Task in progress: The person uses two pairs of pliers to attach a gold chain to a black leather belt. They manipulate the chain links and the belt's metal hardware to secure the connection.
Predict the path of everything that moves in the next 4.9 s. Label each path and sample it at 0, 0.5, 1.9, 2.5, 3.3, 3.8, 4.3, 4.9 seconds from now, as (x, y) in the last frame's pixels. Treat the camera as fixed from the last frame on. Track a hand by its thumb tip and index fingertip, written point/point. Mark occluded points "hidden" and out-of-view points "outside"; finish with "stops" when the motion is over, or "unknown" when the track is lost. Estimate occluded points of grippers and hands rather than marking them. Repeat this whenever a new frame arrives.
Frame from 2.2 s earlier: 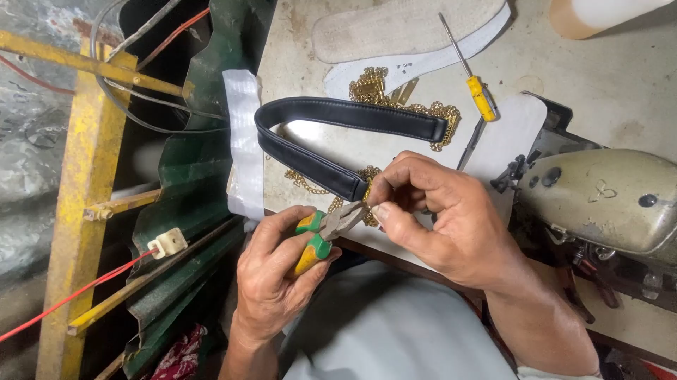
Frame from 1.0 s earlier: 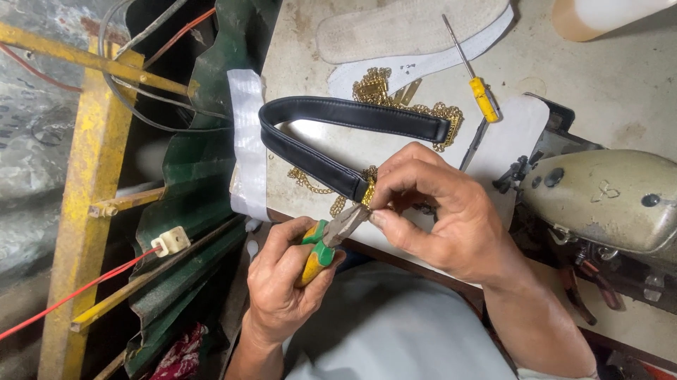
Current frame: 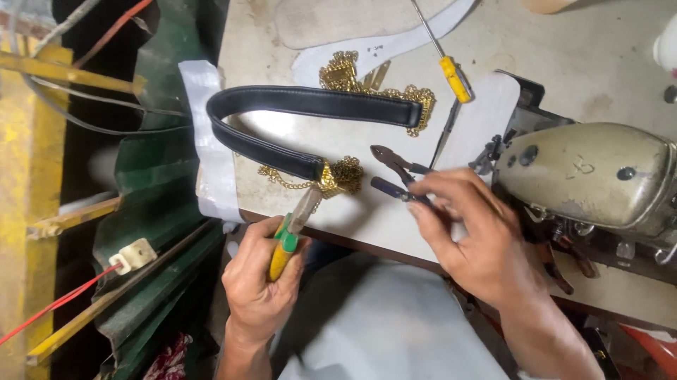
green and yellow pliers: (290, 231) (294, 233) (301, 225) (301, 232) (294, 235) (289, 238) (288, 244) (291, 249)
dark cutting pliers: (407, 171) (406, 172) (409, 194) (405, 199) (386, 207) (384, 211) (385, 218) (385, 220)
black leather belt: (256, 98) (256, 106) (253, 102) (252, 105) (241, 106) (237, 108) stops
gold chain: (338, 177) (341, 183) (348, 179) (347, 186) (337, 191) (333, 193) (336, 196) (338, 200)
left hand: (298, 251)/(297, 245) (303, 248)/(287, 258) (302, 247)/(282, 256) (300, 253)/(277, 264) (295, 258)/(274, 266) (288, 263)/(271, 271) (287, 267)/(274, 270) (292, 273)/(286, 269)
right hand: (415, 211)/(415, 190) (410, 186)/(422, 183) (447, 191)/(433, 205) (441, 187)/(434, 214) (427, 185)/(419, 222) (426, 182)/(417, 225) (397, 245)/(421, 225) (395, 225)/(401, 187)

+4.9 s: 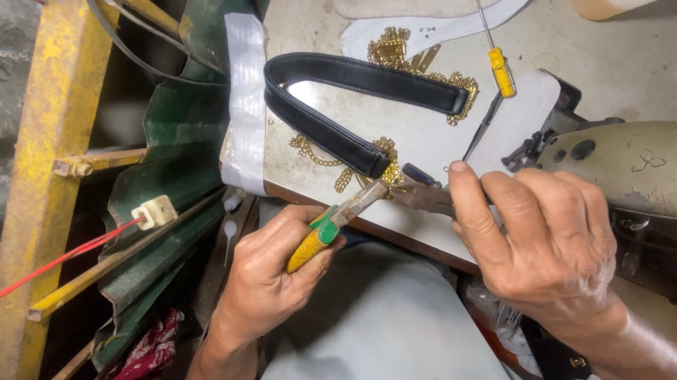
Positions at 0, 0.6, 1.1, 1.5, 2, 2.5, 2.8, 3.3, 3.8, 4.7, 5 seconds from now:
green and yellow pliers: (332, 223) (333, 222) (341, 220) (345, 219) (350, 223) (340, 217) (301, 196) (345, 199) (342, 207) (343, 168) (345, 174)
dark cutting pliers: (439, 201) (440, 200) (470, 183) (469, 190) (454, 198) (469, 175) (460, 177) (445, 184) (444, 182) (448, 189) (443, 189)
gold chain: (391, 175) (392, 174) (399, 170) (402, 170) (406, 169) (405, 182) (397, 191) (398, 205) (395, 201) stops
left hand: (334, 247)/(323, 244) (338, 245)/(325, 250) (347, 243)/(333, 244) (353, 241)/(337, 245) (360, 244)/(342, 248) (352, 241)/(335, 241) (343, 230)/(293, 176) (390, 204)/(369, 171) (387, 210)/(360, 176) (380, 200)/(365, 169) (392, 217)/(368, 162)
right hand: (454, 205)/(459, 168) (465, 202)/(449, 171) (406, 209)/(421, 179) (412, 189)/(431, 167) (410, 189)/(416, 179) (424, 187)/(425, 180) (419, 196)/(420, 191) (410, 206)/(411, 191) (407, 202)/(412, 193) (408, 205)/(411, 199) (408, 204)/(410, 199)

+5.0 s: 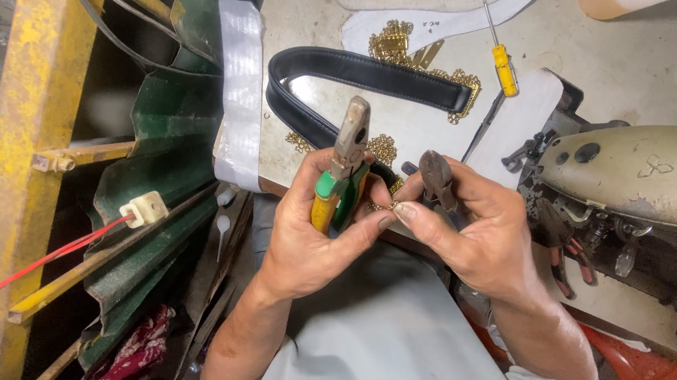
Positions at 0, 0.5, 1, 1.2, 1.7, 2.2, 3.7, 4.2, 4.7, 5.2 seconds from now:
green and yellow pliers: (341, 173) (334, 195) (336, 209) (338, 193) (338, 197) (319, 166) stops
dark cutting pliers: (441, 190) (438, 192) (432, 192) (430, 195) (428, 197) (430, 192) (413, 210) (415, 215) (422, 212) (419, 220)
gold chain: (388, 203) (388, 208) (387, 208) (389, 205) (389, 205) (388, 204) (385, 183) (383, 188) stops
left hand: (389, 218)/(365, 162) (377, 209)/(359, 164) (362, 203)/(368, 162) (378, 203)/(362, 155) (380, 206)/(356, 165) (371, 193)/(348, 155) (369, 194)/(346, 160) (368, 199)/(350, 161) stops
right hand: (405, 205)/(407, 199) (403, 210)/(407, 197) (402, 210)/(398, 201) (403, 206)/(399, 192) (402, 204)/(400, 193) (401, 200)/(402, 197) (403, 209)/(393, 192) (398, 205)/(392, 190) (427, 202)/(395, 189) (447, 220)/(394, 194)

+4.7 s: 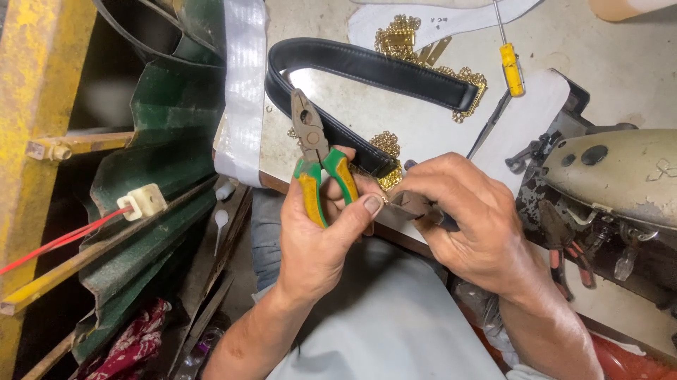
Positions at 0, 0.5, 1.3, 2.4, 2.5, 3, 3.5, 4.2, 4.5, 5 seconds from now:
dark cutting pliers: (425, 211) (423, 218) (432, 219) (443, 215) (440, 214) (438, 215) (436, 221) (428, 230) (431, 218) (440, 224)
black leather belt: (310, 54) (310, 54) (312, 57) (311, 58) (312, 58) (314, 57) (311, 58) (316, 60) (321, 61) (325, 61)
gold chain: (387, 186) (388, 187) (391, 192) (392, 199) (391, 199) (395, 199) (389, 201) (382, 219) (384, 223) (388, 230)
left hand: (372, 198)/(351, 157) (373, 199)/(352, 159) (370, 199)/(353, 163) (384, 210)/(356, 161) (380, 208)/(356, 158) (380, 204)/(355, 151) (375, 207)/(347, 150) (363, 214)/(346, 156) (366, 209)/(344, 154) (369, 215)/(348, 158)
right hand: (431, 201)/(399, 187) (451, 220)/(398, 191) (405, 208)/(398, 198) (403, 209)/(405, 201) (403, 208)/(403, 198) (408, 207)/(409, 193) (398, 214)/(399, 202) (398, 222)/(391, 205) (398, 217)/(402, 217) (394, 232)/(403, 227)

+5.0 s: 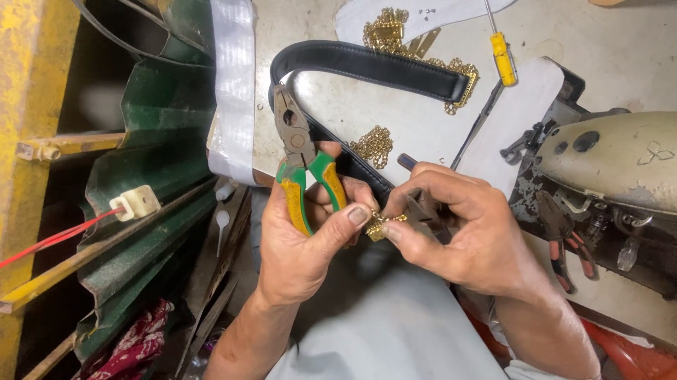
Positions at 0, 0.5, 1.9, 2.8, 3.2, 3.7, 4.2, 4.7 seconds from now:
green and yellow pliers: (304, 160) (308, 166) (300, 155) (276, 88) (261, 79) (260, 81) (279, 144) (311, 196)
dark cutting pliers: (432, 216) (434, 226) (440, 221) (449, 165) (439, 160) (439, 162) (459, 147) (454, 161)
black leather belt: (310, 56) (310, 55) (319, 64) (322, 27) (311, 25) (306, 27) (307, 30) (308, 36)
gold chain: (379, 224) (385, 211) (389, 206) (384, 156) (375, 155) (372, 158) (378, 162) (381, 174)
left hand: (359, 209)/(337, 152) (367, 212)/(340, 155) (372, 199)/(335, 136) (365, 149)/(321, 65) (353, 145)/(307, 56) (347, 146)/(303, 57) (317, 161)/(297, 100) (313, 199)/(294, 207)
right hand: (386, 226)/(394, 220) (393, 217)/(397, 209) (398, 205)/(400, 199) (396, 145)/(400, 143) (387, 146)/(389, 140) (386, 151)/(383, 146) (397, 151)/(396, 148) (400, 164)/(393, 159)

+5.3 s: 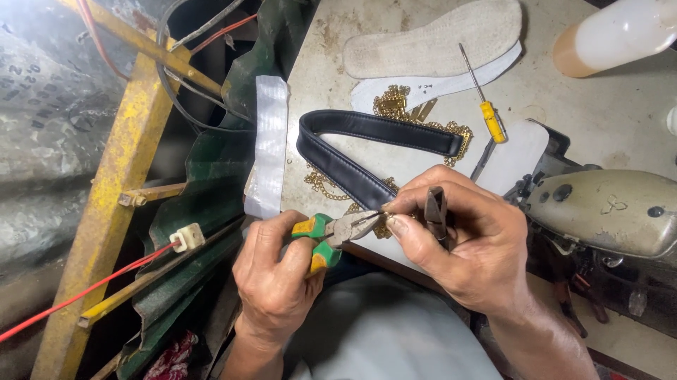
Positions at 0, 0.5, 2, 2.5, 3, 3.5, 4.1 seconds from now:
dark cutting pliers: (437, 215) (431, 220) (434, 207) (434, 208) (426, 211) (430, 195) (430, 204)
gold chain: (382, 225) (381, 221) (379, 227) (377, 228) (372, 225) stops
left hand: (311, 235)/(305, 247) (341, 255)/(316, 260) (347, 258)/(332, 255) (315, 244)/(317, 247) (313, 244)/(315, 246) (315, 232)/(315, 240) (346, 259)/(331, 259)

